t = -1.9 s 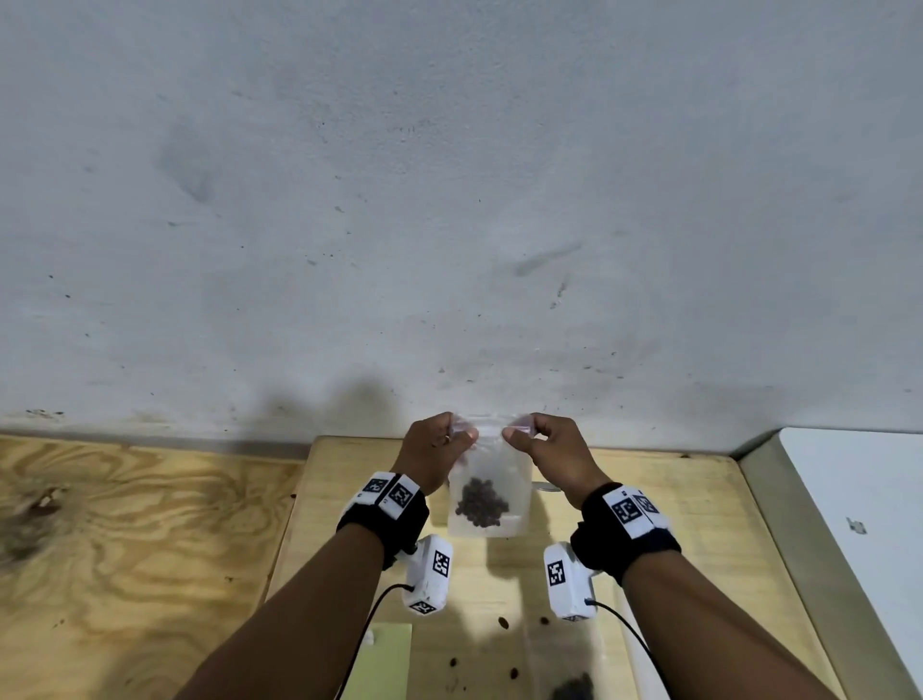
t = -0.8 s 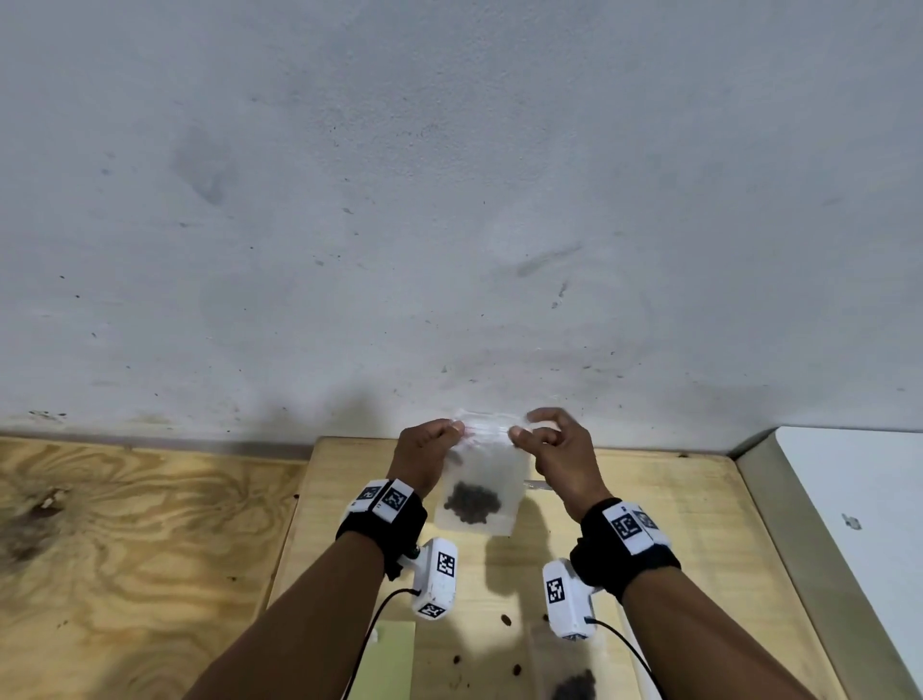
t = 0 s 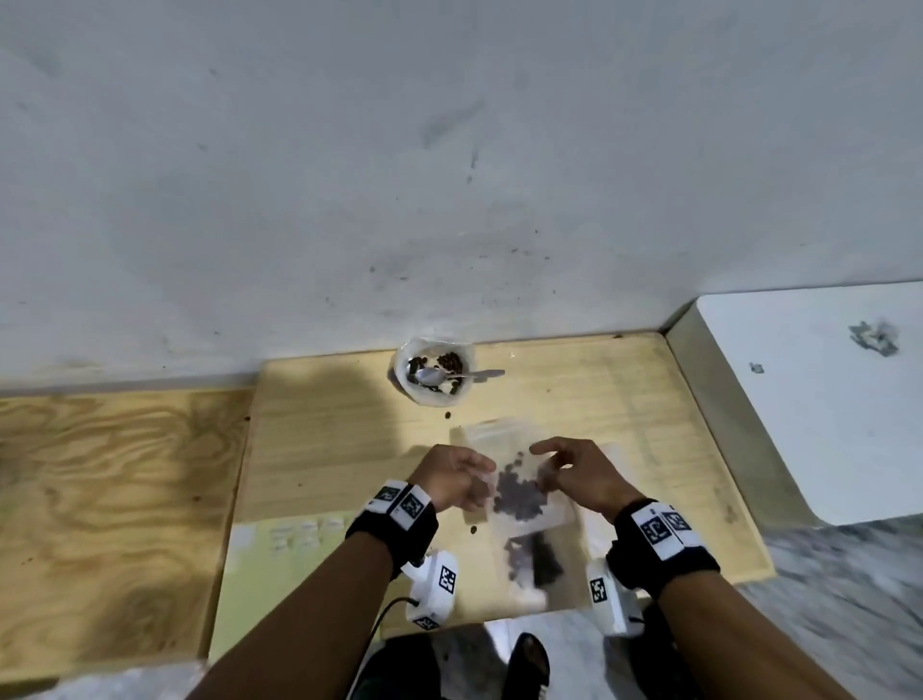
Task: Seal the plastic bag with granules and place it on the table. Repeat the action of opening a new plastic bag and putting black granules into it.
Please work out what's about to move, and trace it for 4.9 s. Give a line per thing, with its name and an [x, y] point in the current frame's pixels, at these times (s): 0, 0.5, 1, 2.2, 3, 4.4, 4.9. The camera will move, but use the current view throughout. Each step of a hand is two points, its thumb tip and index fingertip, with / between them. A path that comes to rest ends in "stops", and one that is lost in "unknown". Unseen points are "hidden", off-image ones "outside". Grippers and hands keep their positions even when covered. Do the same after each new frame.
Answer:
clear zip plastic bag: [509, 471] [527, 549] [523, 531] stops
clear zip plastic bag: [607, 498] [607, 498] [607, 498] [611, 491] [492, 479] [426, 358] [426, 365]
left hand: [474, 495]/[490, 475] [517, 582]/[519, 566] [540, 523]/[526, 520] [604, 511]/[590, 498] [495, 432]/[505, 418] [440, 367]/[417, 336] [446, 398]/[412, 309]
right hand: [553, 486]/[532, 458] [563, 569]/[552, 536] [610, 519]/[615, 503] [648, 506]/[649, 506] [545, 470]/[535, 456] [450, 342]/[451, 340] [448, 354]/[434, 346]

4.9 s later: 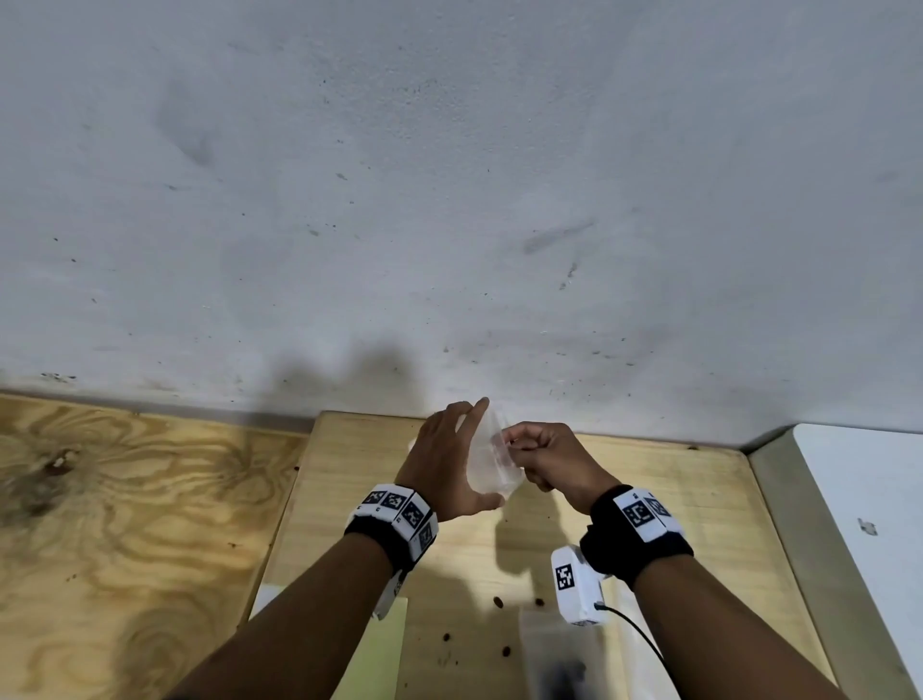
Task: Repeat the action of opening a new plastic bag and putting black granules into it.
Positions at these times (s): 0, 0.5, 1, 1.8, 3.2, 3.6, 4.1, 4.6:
clear zip plastic bag: [486, 462] [482, 455] [484, 463] [435, 482] [448, 484] stops
metal spoon: [512, 463] [512, 463] [512, 463] [512, 463] [526, 434] [527, 439] [528, 435] [528, 445]
left hand: [502, 505]/[481, 400] [483, 493]/[485, 403] [495, 497]/[494, 419] [467, 485]/[451, 443] [476, 474]/[459, 448] stops
right hand: [512, 457]/[498, 445] [511, 454]/[494, 446] [477, 471]/[490, 466] [532, 467]/[560, 464] [540, 452]/[548, 458] [540, 460]/[547, 465] [535, 460]/[540, 460] [536, 468]/[536, 464]

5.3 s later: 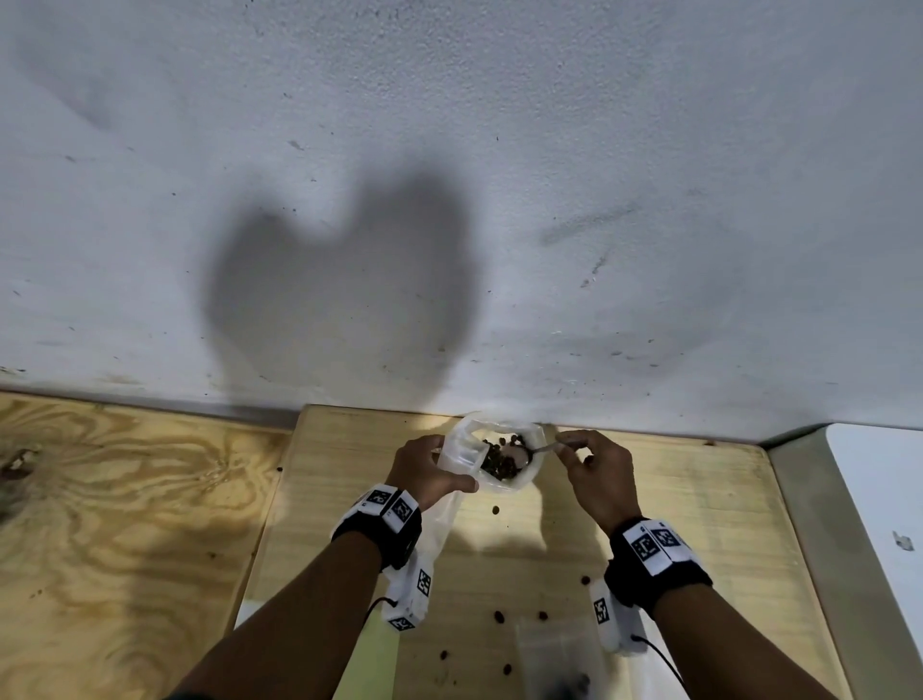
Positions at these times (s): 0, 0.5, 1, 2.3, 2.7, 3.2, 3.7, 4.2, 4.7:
metal spoon: [542, 449] [534, 463] [531, 470] [549, 452] [526, 443] [554, 455] [524, 471] [536, 465] [541, 445]
left hand: [484, 488]/[457, 456] [480, 498]/[465, 456] [473, 500]/[463, 452] [465, 503]/[448, 443] [475, 505]/[457, 450] [477, 504]/[457, 449] [481, 510]/[461, 445] [476, 504]/[456, 447] [472, 509]/[455, 447]
right hand: [559, 447]/[558, 442] [550, 468]/[544, 460] [554, 471]/[547, 469] [586, 458]/[582, 453] [546, 443]/[542, 439] [581, 458]/[575, 454] [528, 474]/[523, 466] [550, 478]/[548, 468] [569, 448]/[567, 444]

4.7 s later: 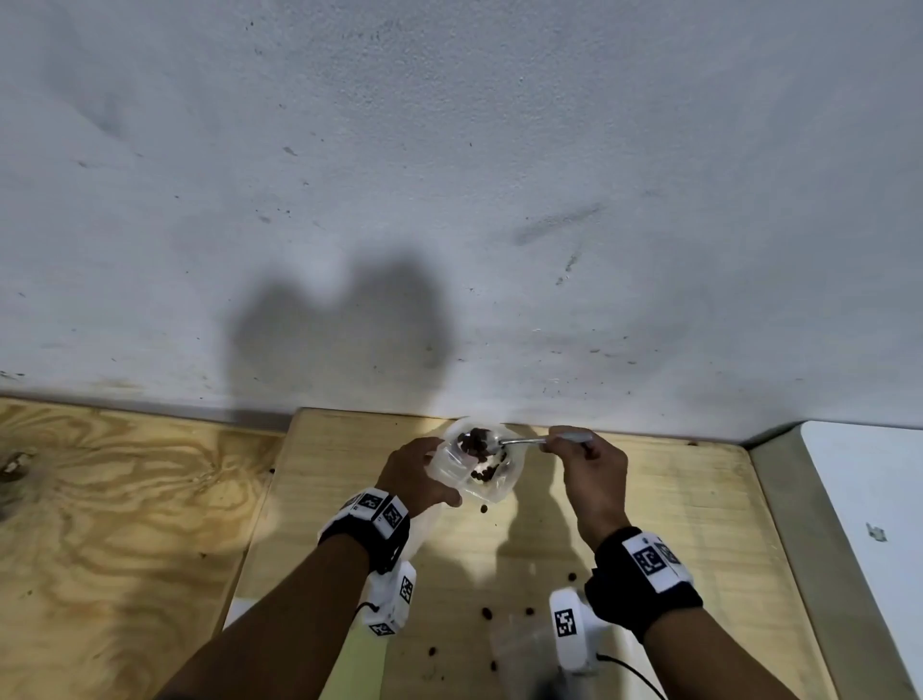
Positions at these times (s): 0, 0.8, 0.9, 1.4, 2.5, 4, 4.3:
metal spoon: [525, 440] [529, 444] [526, 442] [524, 455] [539, 467] [514, 444] [525, 420]
left hand: [459, 505]/[444, 446] [465, 496]/[448, 452] [467, 499]/[447, 452] [467, 503]/[449, 445] [469, 508]/[453, 452] [474, 508]/[453, 450] [471, 509]/[460, 460]
right hand: [552, 443]/[549, 439] [541, 457]/[534, 443] [540, 461]/[531, 444] [540, 458]/[534, 450] [567, 472]/[561, 469] [533, 443]/[528, 438] [550, 414]/[545, 411]

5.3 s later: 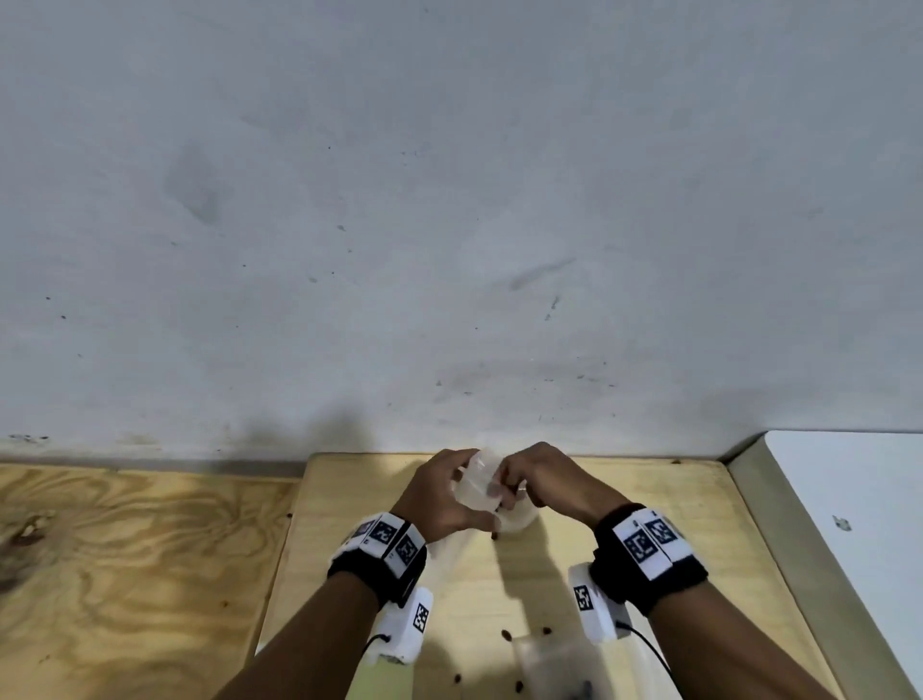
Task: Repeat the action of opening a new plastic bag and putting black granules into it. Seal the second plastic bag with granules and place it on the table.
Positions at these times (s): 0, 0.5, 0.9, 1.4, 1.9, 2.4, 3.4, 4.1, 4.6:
clear zip plastic bag: [464, 520] [484, 509] [492, 533] [553, 597] outside [568, 695] stops
clear zip plastic bag: [652, 673] [652, 673] [652, 673] [652, 673] [652, 673] [652, 673] [673, 643] [521, 575] [479, 501]
left hand: [497, 526]/[488, 459] [463, 461]/[454, 468] [479, 487]/[479, 496] [526, 544]/[534, 556] outside [613, 696]/[607, 683] [667, 646]/[663, 631] [542, 548]/[550, 546] [472, 497]/[461, 512]
right hand: [518, 486]/[504, 502] [497, 463]/[507, 446] [512, 494]/[526, 506] [594, 616]/[616, 614] outside [685, 697]/[703, 669] [736, 673]/[728, 667] [583, 595]/[569, 575] [464, 527]/[483, 529]

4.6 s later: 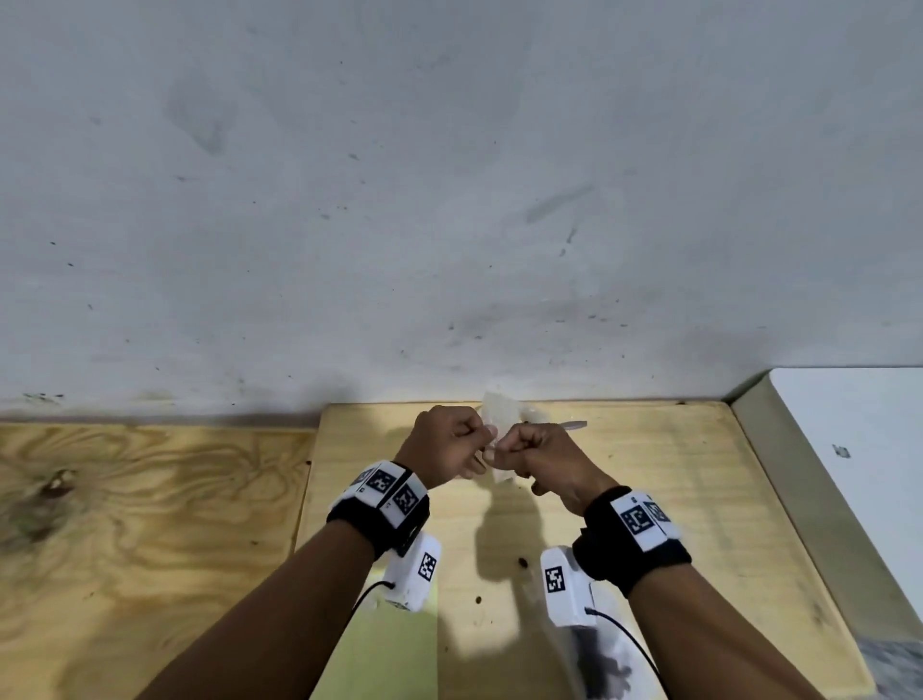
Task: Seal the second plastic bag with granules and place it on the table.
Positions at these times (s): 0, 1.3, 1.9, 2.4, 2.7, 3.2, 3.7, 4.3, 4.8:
clear zip plastic bag: [496, 437] [515, 423] [506, 423] [470, 452] [480, 452] [482, 454] [484, 454] [488, 450] [488, 460]
metal spoon: [565, 426] hidden hidden [543, 429] [543, 422] [549, 410] [551, 409] [548, 410] [564, 415]
left hand: [491, 431]/[481, 445] [518, 463]/[514, 373] [531, 454]/[511, 386] [503, 457]/[472, 421] [521, 452]/[487, 434] [515, 451]/[488, 420] [519, 450]/[491, 426] [527, 446]/[498, 425] [521, 459]/[488, 419]
right hand: [485, 458]/[504, 458] [520, 427]/[513, 418] [496, 427]/[511, 425] [557, 433]/[583, 423] [560, 424]/[567, 427] [558, 422]/[564, 420] [559, 424]/[567, 424] [553, 432]/[555, 423] [576, 416]/[588, 416]

